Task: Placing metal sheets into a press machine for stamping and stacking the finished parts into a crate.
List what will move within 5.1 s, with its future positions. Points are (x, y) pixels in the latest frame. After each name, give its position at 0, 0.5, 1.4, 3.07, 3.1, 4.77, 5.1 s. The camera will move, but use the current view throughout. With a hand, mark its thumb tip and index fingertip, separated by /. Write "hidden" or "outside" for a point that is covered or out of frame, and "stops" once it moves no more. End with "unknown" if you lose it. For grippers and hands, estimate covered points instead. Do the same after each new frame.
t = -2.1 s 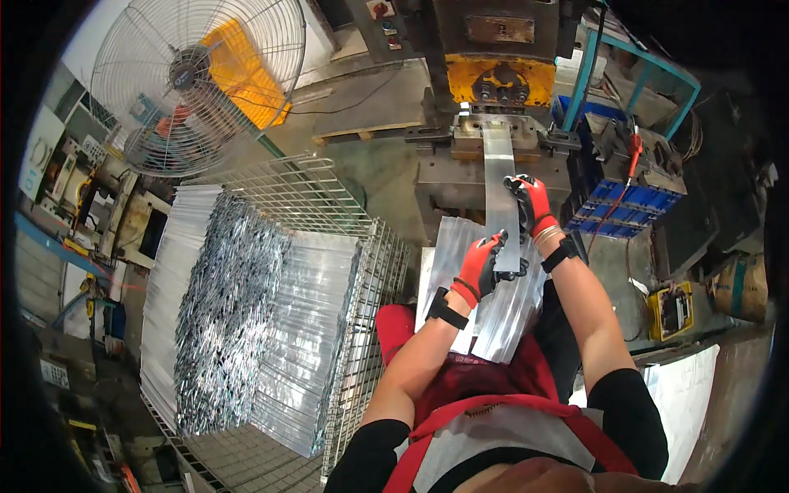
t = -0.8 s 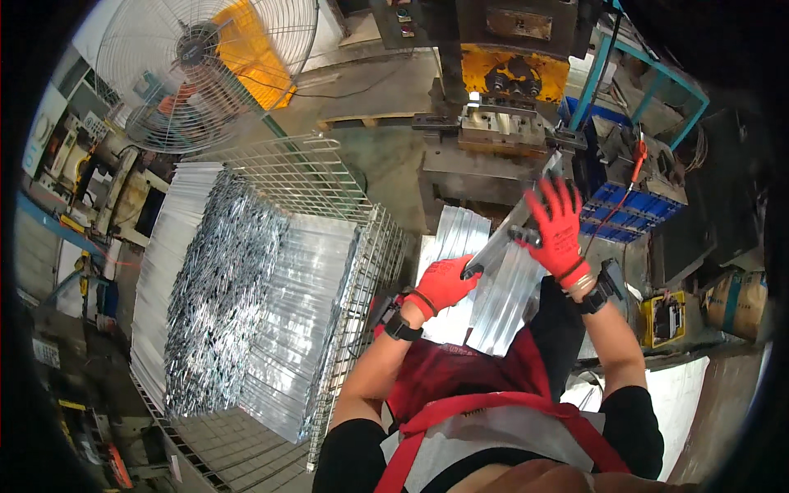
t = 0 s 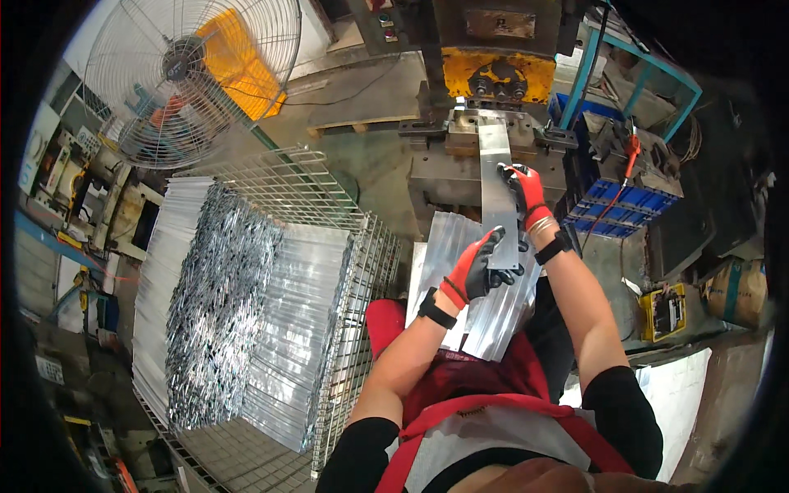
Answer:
flat metal strip: (497, 190) (495, 192) (502, 221) hidden hidden hidden hidden
flat metal strip: hidden hidden hidden (504, 279) (509, 274) (498, 197) (497, 204)
left hand: (494, 233)/(513, 235) (489, 233)/(502, 234) (495, 263)/(502, 265) (488, 322)/(483, 302) (488, 320)/(483, 300) (488, 232)/(504, 241) (477, 255)/(481, 266)
right hand: (504, 165)/(503, 172) (504, 168)/(501, 169) (512, 199)/(511, 207) (537, 281)/(531, 270) (535, 279)/(530, 267) (500, 179)/(494, 182) (505, 197)/(516, 178)

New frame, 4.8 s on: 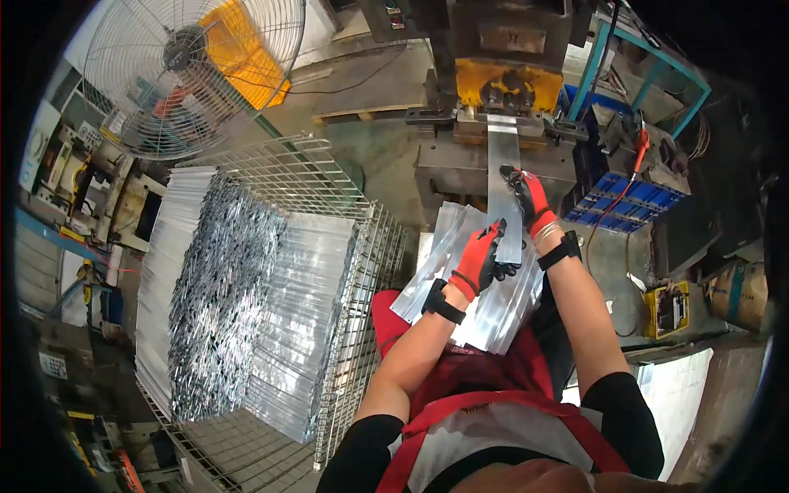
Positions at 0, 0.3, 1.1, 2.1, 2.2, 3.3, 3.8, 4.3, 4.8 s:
flat metal strip: (504, 187) (503, 195) (506, 195) (503, 184) (504, 185) (471, 269) hidden hidden hidden
stack of metal strips: (444, 256) (444, 256) (444, 256) (444, 256) (444, 256) (444, 256) (444, 281) (441, 276) (450, 271)
left hand: (495, 223)/(511, 233) (484, 247)/(487, 258) (498, 241)/(510, 232) (500, 223)/(516, 235) (500, 222)/(516, 235) (485, 327)/(452, 311) (435, 310)/(410, 302) (464, 325)/(451, 285) (496, 330)/(480, 291)
right hand: (506, 169)/(500, 172) (512, 188)/(523, 169) (513, 181)/(522, 191) (514, 168)/(509, 169) (514, 169)/(510, 170) (517, 289)/(508, 282) (467, 298)/(474, 266) (467, 289)/(481, 262) (501, 275)/(507, 257)

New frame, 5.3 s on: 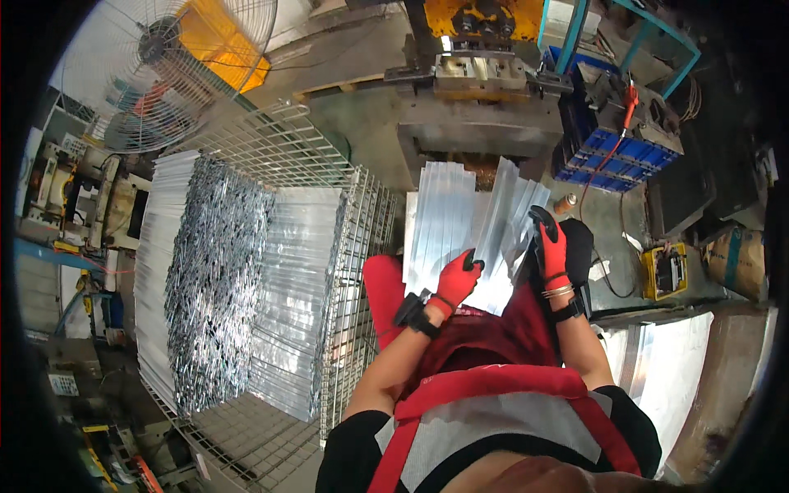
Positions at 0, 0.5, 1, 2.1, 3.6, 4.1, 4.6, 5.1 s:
flat metal strip: (496, 228) (499, 195) (485, 141) (482, 137) (482, 139) (485, 143) (505, 197) (428, 230)
left hand: (479, 267)/(475, 254) (481, 234)/(507, 235) (482, 178)/(504, 183) (477, 181)/(488, 173) (478, 179)/(489, 179) (481, 177)/(492, 176) (495, 245)/(492, 241) (446, 263)/(436, 269)
right hand: (542, 222)/(537, 210) (514, 188)/(511, 184) (499, 126)/(497, 127) (495, 120)/(492, 124) (488, 117)/(488, 122) (492, 120)/(491, 125) (521, 184)/(516, 188) (508, 235)/(497, 227)

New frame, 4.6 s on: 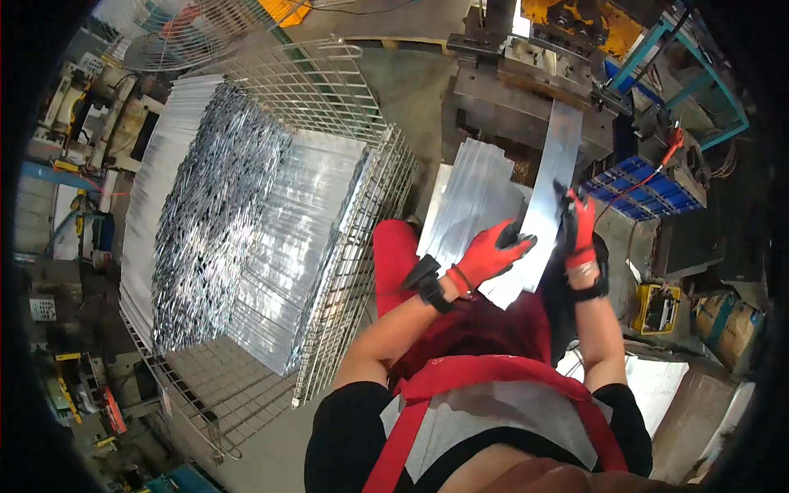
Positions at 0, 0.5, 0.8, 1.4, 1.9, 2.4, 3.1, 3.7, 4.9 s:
flat metal strip: (549, 197) (457, 207) (469, 209) hidden hidden hidden hidden hidden hidden
flat metal strip: hidden hidden hidden (530, 227) (528, 205) (541, 132) (542, 131) (539, 146) (546, 130)
left hand: (528, 243)/(524, 237) (468, 245)/(455, 248) (471, 245)/(452, 236) (509, 274)/(505, 251) (504, 234)/(505, 222) (520, 172)/(536, 181) (533, 167)/(545, 180) (509, 201)/(507, 208) (534, 170)/(549, 183)
right hand: (567, 189)/(560, 191) (538, 234)/(528, 223) (573, 233)/(563, 224) (580, 236)/(574, 226) (544, 188)/(544, 177) (548, 118)/(549, 118) (551, 118)/(551, 122) (556, 143)/(580, 118) (553, 119)/(553, 126)

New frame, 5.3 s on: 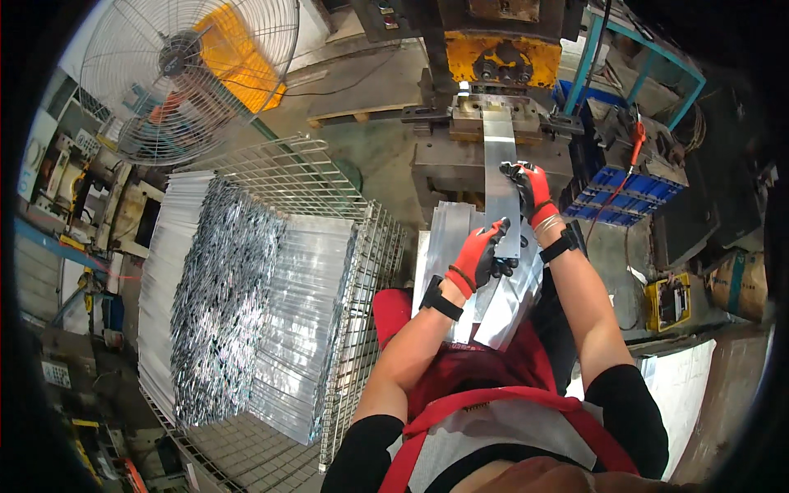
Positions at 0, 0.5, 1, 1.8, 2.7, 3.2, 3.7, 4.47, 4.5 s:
flat metal strip: (501, 181) (501, 182) (525, 238) (446, 267) hidden hidden hidden hidden hidden
flat metal strip: hidden hidden hidden (514, 286) (522, 271) (518, 221) (513, 195) (502, 181) (501, 182)
left hand: (497, 221)/(512, 228) (497, 220)/(510, 229) (500, 312)/(516, 308) (464, 323)/(427, 301) (499, 318)/(500, 301) (496, 284)/(526, 284) (495, 245)/(520, 254) (492, 220)/(506, 226) (493, 219)/(507, 227)
right hand: (511, 167)/(506, 166) (510, 167)/(504, 167) (549, 240)/(532, 232) (537, 272)/(524, 268) (554, 272)/(546, 263) (529, 223)/(521, 220) (519, 182)/(520, 187) (508, 167)/(503, 167) (508, 167)/(503, 167)

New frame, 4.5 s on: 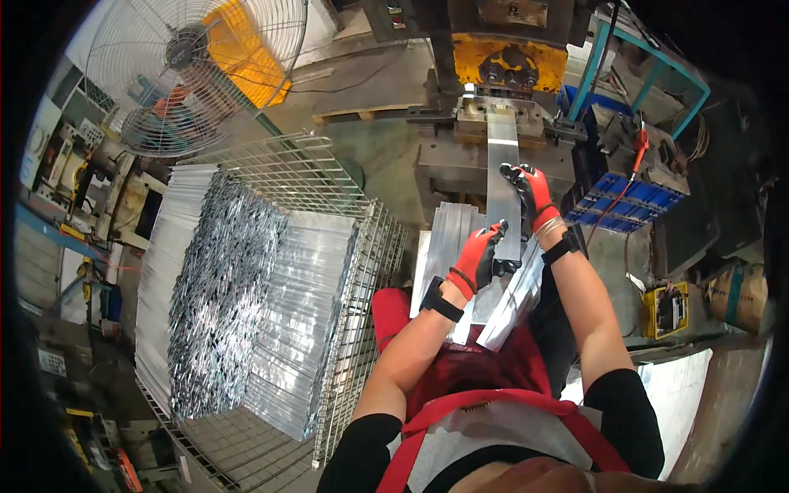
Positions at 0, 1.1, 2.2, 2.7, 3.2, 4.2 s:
flat metal strip: (503, 185) (524, 212) (505, 185) (504, 185) (516, 246) (455, 269)
left hand: (494, 222)/(507, 230) (446, 227)/(429, 204) (499, 227)/(512, 229) (497, 227)/(512, 228) (496, 302)/(515, 303) (455, 300)/(439, 293)
right hand: (511, 170)/(506, 170) (528, 212)/(533, 205) (516, 164)/(511, 165) (515, 161)/(513, 164) (530, 244)/(522, 234) (546, 273)/(537, 268)

